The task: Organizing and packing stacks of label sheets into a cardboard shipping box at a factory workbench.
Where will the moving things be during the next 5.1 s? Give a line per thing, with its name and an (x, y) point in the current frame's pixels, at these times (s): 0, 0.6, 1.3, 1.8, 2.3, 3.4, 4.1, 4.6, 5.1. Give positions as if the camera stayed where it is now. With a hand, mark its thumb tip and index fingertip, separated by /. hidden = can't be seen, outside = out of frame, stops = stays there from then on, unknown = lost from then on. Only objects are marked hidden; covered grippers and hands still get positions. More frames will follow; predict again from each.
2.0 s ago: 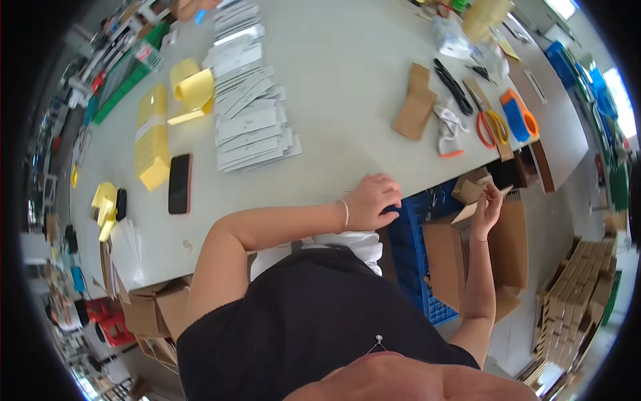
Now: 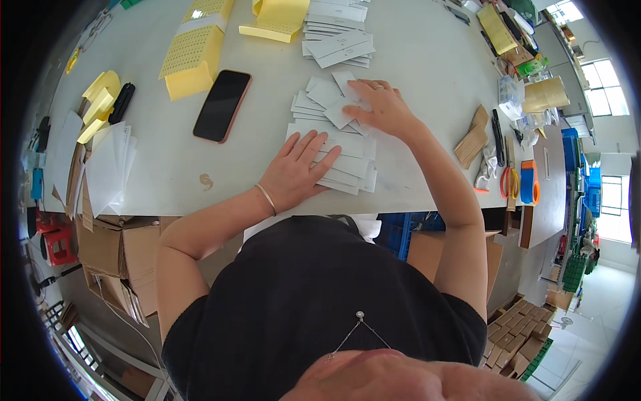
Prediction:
stack of white-backed label cards: (339, 155) (341, 157) (344, 156) (342, 169) (340, 183) (338, 168) (340, 171) (329, 174) (338, 157)
left hand: (324, 187)/(336, 148) (322, 187)/(338, 147) (318, 187)/(341, 155) (312, 188)/(340, 157) (300, 194)/(338, 169) (311, 178)/(337, 146) (310, 179)/(333, 161) (306, 191)/(327, 178) (307, 158)/(338, 139)
right hand: (347, 113)/(351, 85) (351, 114)/(360, 81) (348, 109)/(346, 100) (347, 133)/(348, 125) (339, 138)/(341, 106) (343, 133)/(340, 102) (357, 135)/(352, 112) (346, 177)/(337, 152) (347, 177)/(345, 150)

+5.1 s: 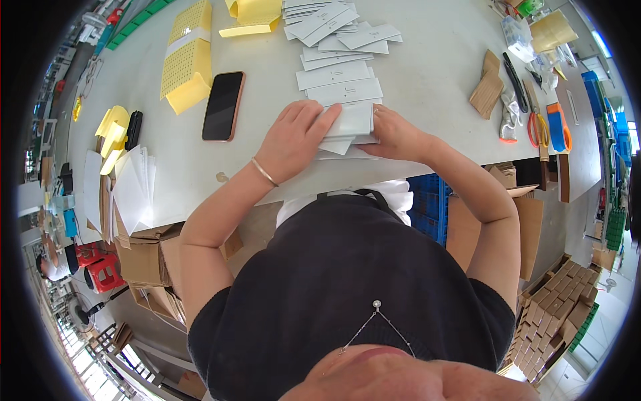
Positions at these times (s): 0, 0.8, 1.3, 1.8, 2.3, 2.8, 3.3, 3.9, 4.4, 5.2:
stack of white-backed label cards: (343, 128) (353, 158) (346, 173) (327, 177) (333, 156) (329, 139) (326, 144) (307, 138) (324, 158) (321, 160)
left hand: (313, 136)/(336, 109) (331, 182)/(359, 139) (321, 196)/(342, 165) (304, 187)/(320, 160) (313, 169)/(330, 131) (315, 168)/(321, 134) (312, 164)/(309, 114) (300, 159)/(292, 113) (304, 157)/(321, 125) (300, 172)/(317, 150)
right hand: (360, 148)/(352, 120) (382, 140)/(374, 129) (359, 155)/(342, 145) (341, 164)/(324, 158) (365, 120)/(350, 89) (351, 113)/(339, 104) (362, 113)/(346, 94) (334, 104)/(319, 91) (340, 138)/(334, 129) (331, 160)/(327, 131)

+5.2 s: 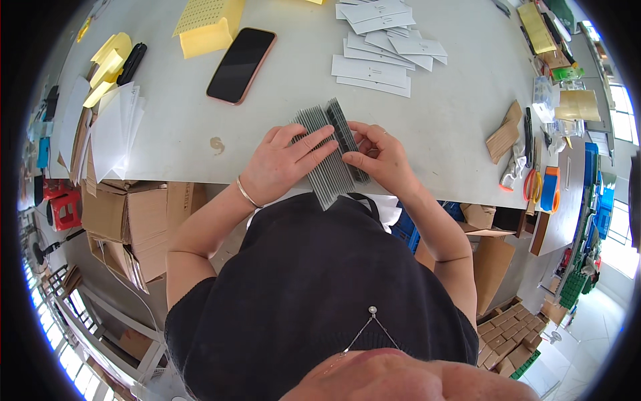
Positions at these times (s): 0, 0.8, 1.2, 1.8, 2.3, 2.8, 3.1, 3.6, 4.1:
stack of white-backed label cards: (332, 155) (330, 151) (329, 152) (330, 148) (330, 147) stops
left hand: (305, 160)/(332, 144) (307, 164)/(325, 144) (304, 164)/(323, 144) (304, 166)/(320, 147) (304, 168)/(313, 155) (303, 167)/(317, 153) (302, 167)/(313, 156) (300, 171)/(304, 159) (283, 155)/(288, 147)
right hand: (342, 159)/(345, 126) (332, 168)/(346, 129) (333, 167)/(346, 129) (331, 170)/(339, 133) (332, 173)/(340, 135) (339, 170)/(332, 138) (329, 180)/(332, 140) stops

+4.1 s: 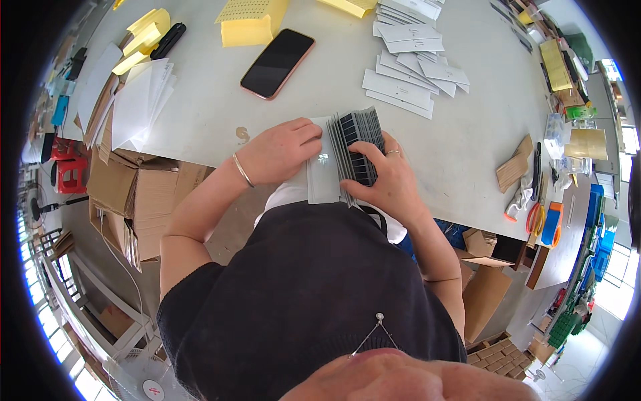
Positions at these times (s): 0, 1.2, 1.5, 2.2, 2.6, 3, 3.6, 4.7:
stack of white-backed label cards: (351, 150) (440, 197) (431, 190) (452, 251) (464, 297) (453, 279) (458, 279) (450, 278)
left hand: (305, 155)/(312, 148) (419, 189)/(441, 172) (408, 182)/(434, 164) (425, 228)/(467, 214) (431, 201)/(459, 193) (427, 200)/(456, 194) unknown
right hand: (347, 184)/(353, 148) (434, 216)/(482, 199) (417, 204)/(463, 194) (437, 265)/(464, 260) (458, 298)/(471, 302) (444, 280)/(457, 282) (447, 278)/(465, 279) (448, 272)/(449, 278)

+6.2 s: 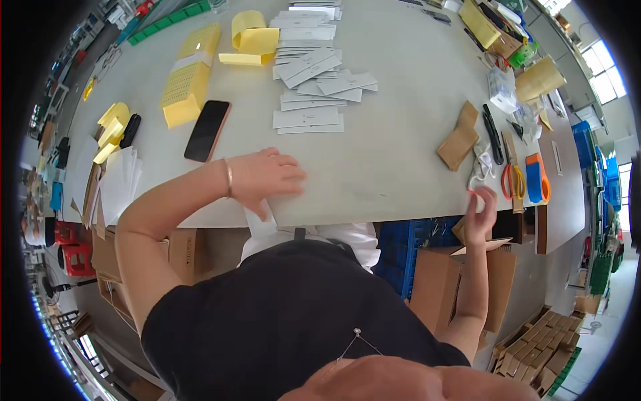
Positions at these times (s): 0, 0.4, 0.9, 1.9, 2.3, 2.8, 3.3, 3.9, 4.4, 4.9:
stack of white-backed label cards: (319, 95) (315, 96) (301, 127) (289, 147) (290, 159) (303, 147) (292, 143) (309, 163) (317, 159) (315, 158)
left hand: (269, 223)/(305, 198) (250, 234)/(272, 205) (270, 199)/(285, 181) (301, 192)/(306, 180) (303, 203)/(309, 183) (308, 188)/(313, 175) (308, 175)/(308, 166) (309, 174)/(308, 139) (310, 174)/(305, 150) (311, 173)/(304, 150)
right hand: (478, 200)/(483, 195) (345, 108)/(344, 71) (344, 137)/(336, 115) (313, 138)/(312, 114) (313, 146)/(299, 117) (314, 122)/(308, 107) (311, 140)/(304, 126) (329, 125)/(319, 112) (322, 91)/(309, 59) (321, 67)/(314, 56)

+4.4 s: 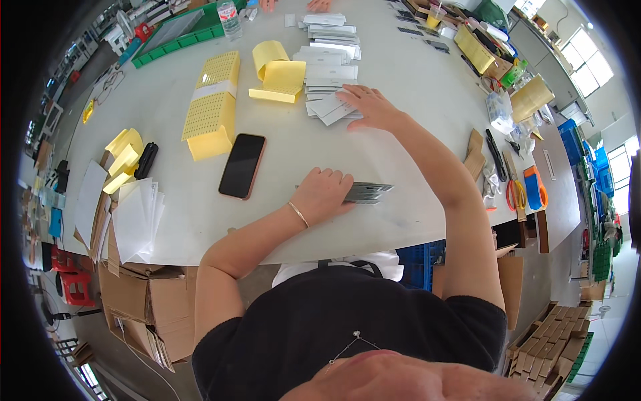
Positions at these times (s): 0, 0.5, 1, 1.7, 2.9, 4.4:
stack of white-backed label cards: (361, 192) (360, 192) (360, 193) (361, 192) (354, 190) (341, 182)
left hand: (349, 206)/(344, 183) (350, 205)/(343, 184) (350, 205)/(343, 185) (349, 203)/(343, 185) (346, 202)/(356, 157) (327, 202)/(321, 150)
right hand: (351, 126)/(339, 94) (346, 102)/(339, 91) (345, 111)/(339, 100) (351, 151)/(349, 136) (367, 170)/(360, 170) (375, 159)/(367, 144)

